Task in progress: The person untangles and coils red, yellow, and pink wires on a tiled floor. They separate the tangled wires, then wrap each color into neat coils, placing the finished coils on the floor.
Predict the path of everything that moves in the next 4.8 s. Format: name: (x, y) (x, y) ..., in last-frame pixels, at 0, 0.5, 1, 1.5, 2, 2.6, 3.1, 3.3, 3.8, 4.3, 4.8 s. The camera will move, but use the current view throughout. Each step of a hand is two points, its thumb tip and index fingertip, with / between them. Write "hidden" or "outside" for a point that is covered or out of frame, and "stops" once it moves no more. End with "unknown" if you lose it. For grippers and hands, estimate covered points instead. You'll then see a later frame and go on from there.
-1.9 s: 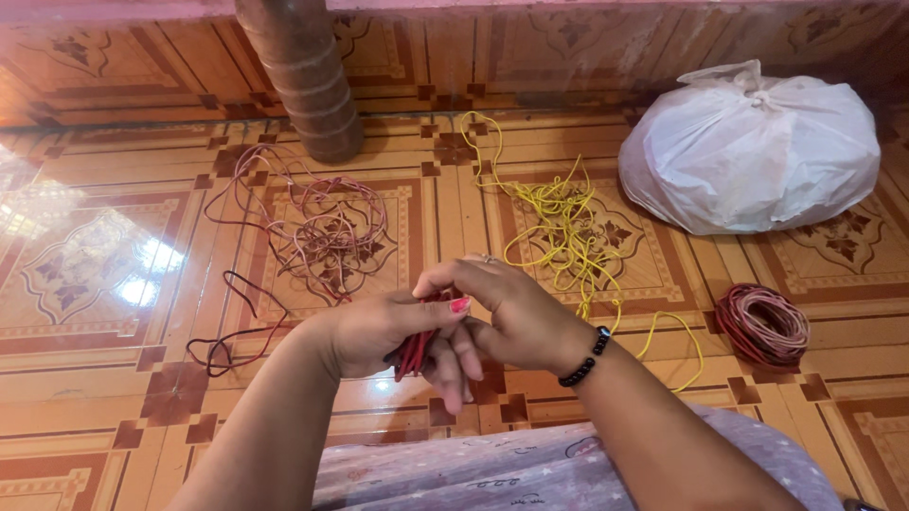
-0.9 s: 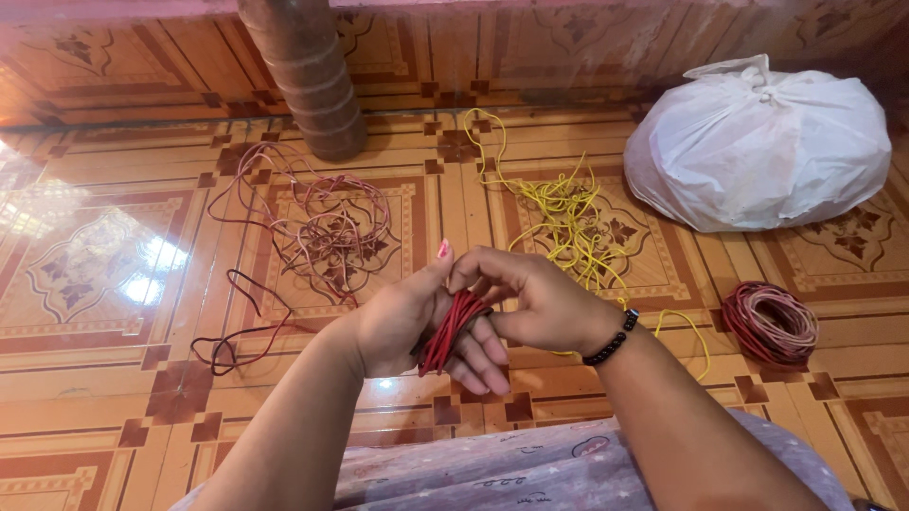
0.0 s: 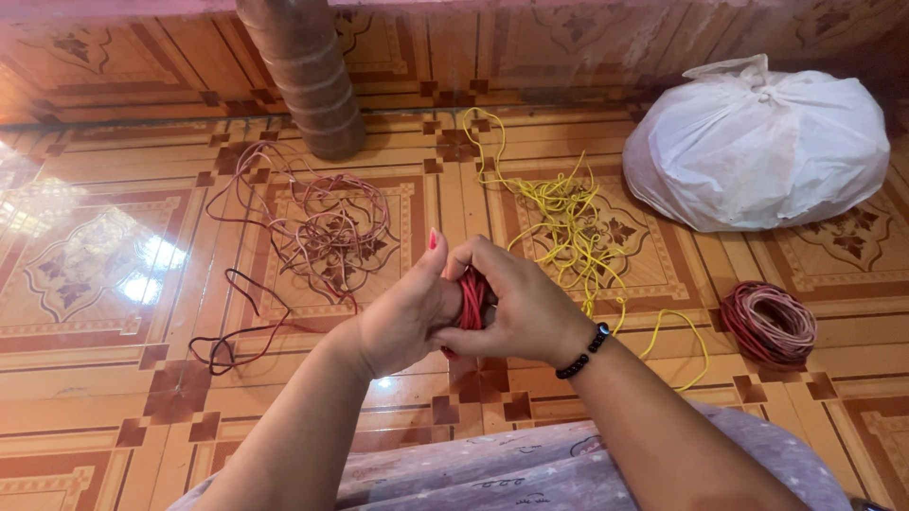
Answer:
coiled red wire: (470, 302) (518, 261) (488, 274) (478, 280) (465, 275) (468, 282) (457, 284) (459, 276) (472, 269) (760, 247) (783, 308)
left hand: (430, 237)/(505, 280) (481, 306)/(468, 275) (473, 291)/(459, 275) (459, 293)/(448, 276) (450, 277)/(438, 268) (457, 280)/(434, 274) (463, 290)/(422, 272) (440, 275)/(427, 253) (462, 263)/(443, 257) (456, 264)/(448, 263) (449, 250)/(444, 264)
right hand: (441, 342)/(456, 277) (473, 269)/(516, 237) (469, 268)/(496, 251) (494, 282)/(491, 267) (484, 299)/(487, 254) (487, 258)/(497, 254) (484, 256)/(503, 265) (498, 236)/(506, 257) (499, 265)/(496, 258) (777, 247)/(775, 248) (798, 281)/(862, 309)

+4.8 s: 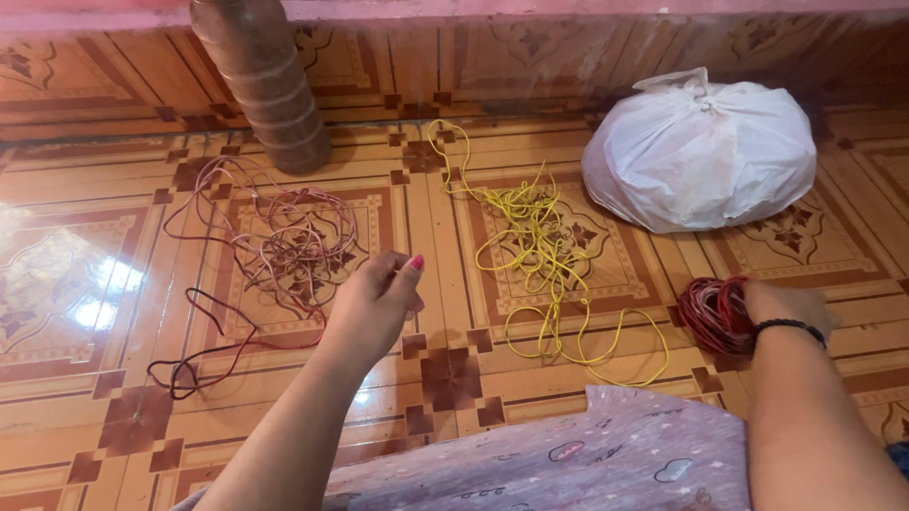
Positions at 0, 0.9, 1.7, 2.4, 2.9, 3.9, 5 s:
long tangled red-pink wire: (281, 260) (291, 257) (305, 235) (293, 242) (288, 241) (283, 252) (272, 254)
left hand: (419, 262)/(416, 276) (313, 368)/(295, 357) (391, 273)/(394, 266) (210, 250)/(239, 260) (183, 261)/(206, 264) (357, 259)/(376, 280) (375, 248)/(424, 283)
right hand: (749, 279)/(805, 303) (520, 297)/(524, 286) (434, 285)/(437, 226) (698, 190)/(679, 185) (718, 216)/(708, 209) (482, 246)/(479, 273) (477, 269)/(510, 299)

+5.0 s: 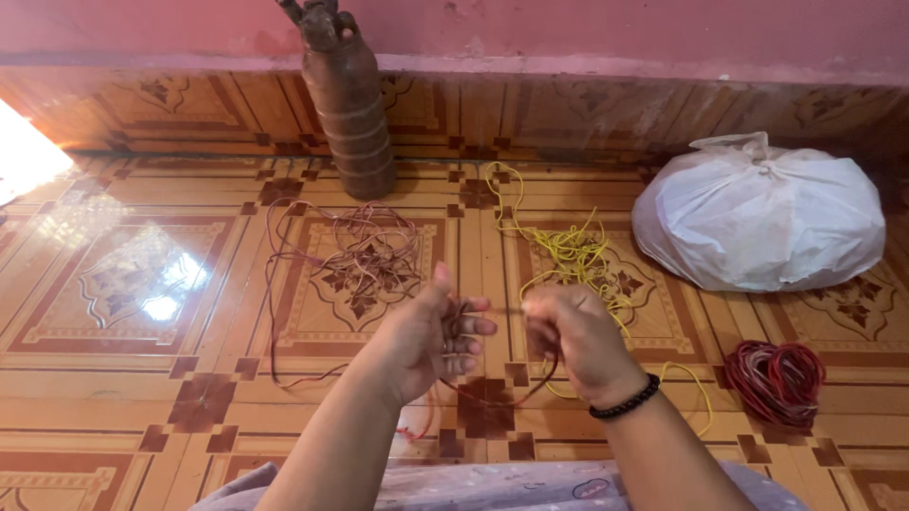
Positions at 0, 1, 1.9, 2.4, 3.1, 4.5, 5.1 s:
long tangled red-pink wire: (358, 267) (361, 269) (357, 257) (360, 270) (358, 268) (360, 269) (396, 275)
left hand: (442, 272)/(481, 310) (454, 287)/(461, 295) (415, 254)/(428, 258) (515, 300)/(574, 362) (457, 287)/(487, 302) (455, 267)/(482, 281) (326, 220)/(350, 198)
right hand: (535, 303)/(563, 335) (484, 321)/(483, 291) (515, 302)/(510, 330) (549, 282)/(535, 299) (562, 307)/(580, 333) (504, 309)/(486, 287) (458, 403)/(448, 391)

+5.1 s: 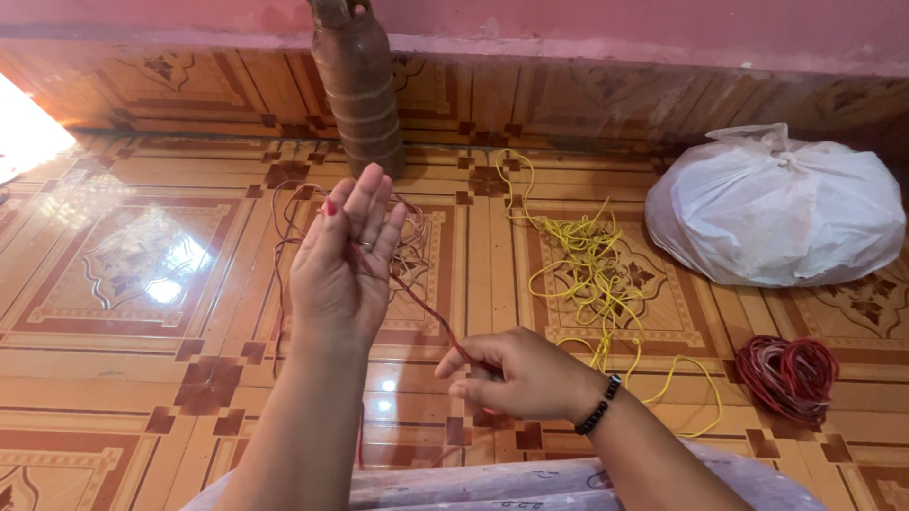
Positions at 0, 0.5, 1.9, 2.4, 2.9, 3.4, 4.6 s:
long tangled red-pink wire: (398, 263) (352, 237) (360, 256) (360, 256) (359, 253) (343, 242) (362, 258)
left hand: (327, 206)/(351, 183) (414, 241)/(420, 234) (504, 317)/(519, 355) (537, 360)/(541, 398) (429, 235)/(435, 279) (356, 224)/(380, 238) (497, 316)/(486, 371)
right hand: (460, 392)/(450, 380) (518, 388)/(520, 391) (566, 264)/(563, 261) (555, 270)/(552, 266) (511, 297)/(513, 320) (461, 362)/(483, 366) (529, 308)/(538, 300)

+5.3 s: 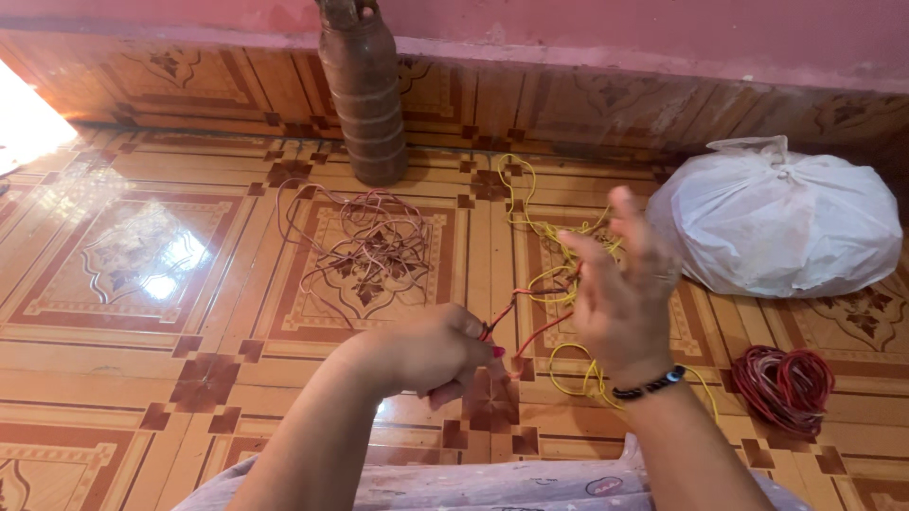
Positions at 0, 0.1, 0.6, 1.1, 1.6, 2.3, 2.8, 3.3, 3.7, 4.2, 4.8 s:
left hand: (492, 361)/(480, 383) (481, 362)/(474, 383) (473, 404)/(462, 409) (478, 305)/(469, 363) (296, 192)/(318, 209) (459, 284)/(434, 293) (530, 361)/(488, 403) (496, 324)/(489, 373) (453, 246)/(475, 295) (353, 203)/(390, 227) (314, 205)/(360, 211)
right hand: (592, 268)/(565, 235) (624, 263)/(631, 232) (686, 241)/(684, 256) (572, 284)/(566, 296) (522, 364)/(554, 403) (571, 302)/(582, 305) (579, 276)/(587, 271) (531, 292)/(536, 296) (499, 308)/(486, 326) (519, 283)/(501, 297) (462, 386)/(456, 366)

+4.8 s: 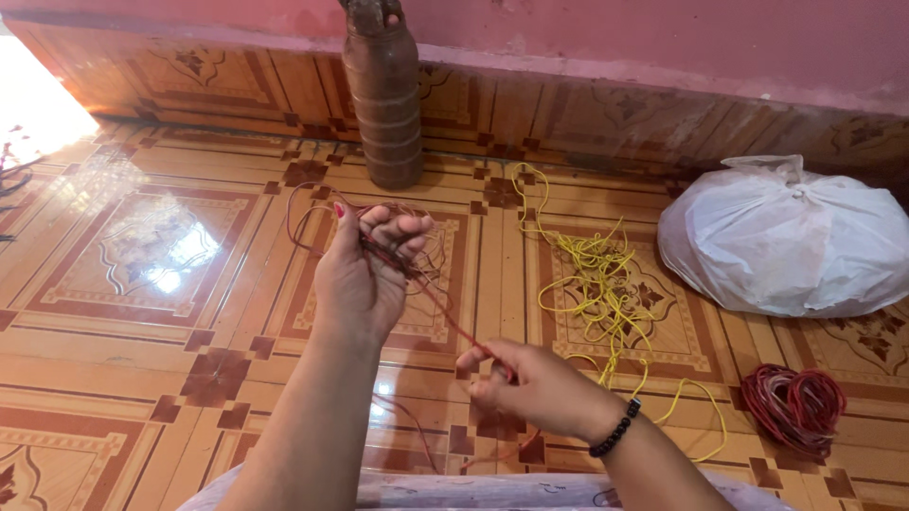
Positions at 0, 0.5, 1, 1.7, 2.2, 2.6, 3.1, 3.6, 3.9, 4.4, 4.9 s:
long tangled red-pink wire: (389, 253) (372, 256) (386, 278) (388, 281) (404, 263) (395, 258) (386, 301) (373, 336) (363, 335) (429, 364) (414, 376)
left hand: (336, 206)/(381, 214) (473, 259)/(443, 275) (526, 373)/(477, 389) (526, 304)/(517, 350) (378, 210)/(432, 227) (345, 205)/(418, 204) (529, 378)/(489, 320) (498, 337)/(472, 344) (468, 295)/(441, 316) (447, 282)/(454, 319) (401, 258)/(427, 295)
right hand: (473, 391)/(467, 371) (518, 368)/(505, 374) (547, 332)/(543, 321) (531, 300)/(514, 297) (511, 312)/(511, 344) (537, 356)/(526, 358) (542, 366)/(530, 353) (531, 352)/(538, 356) (535, 322)/(533, 337) (535, 269)/(530, 271) (445, 438)/(405, 370)

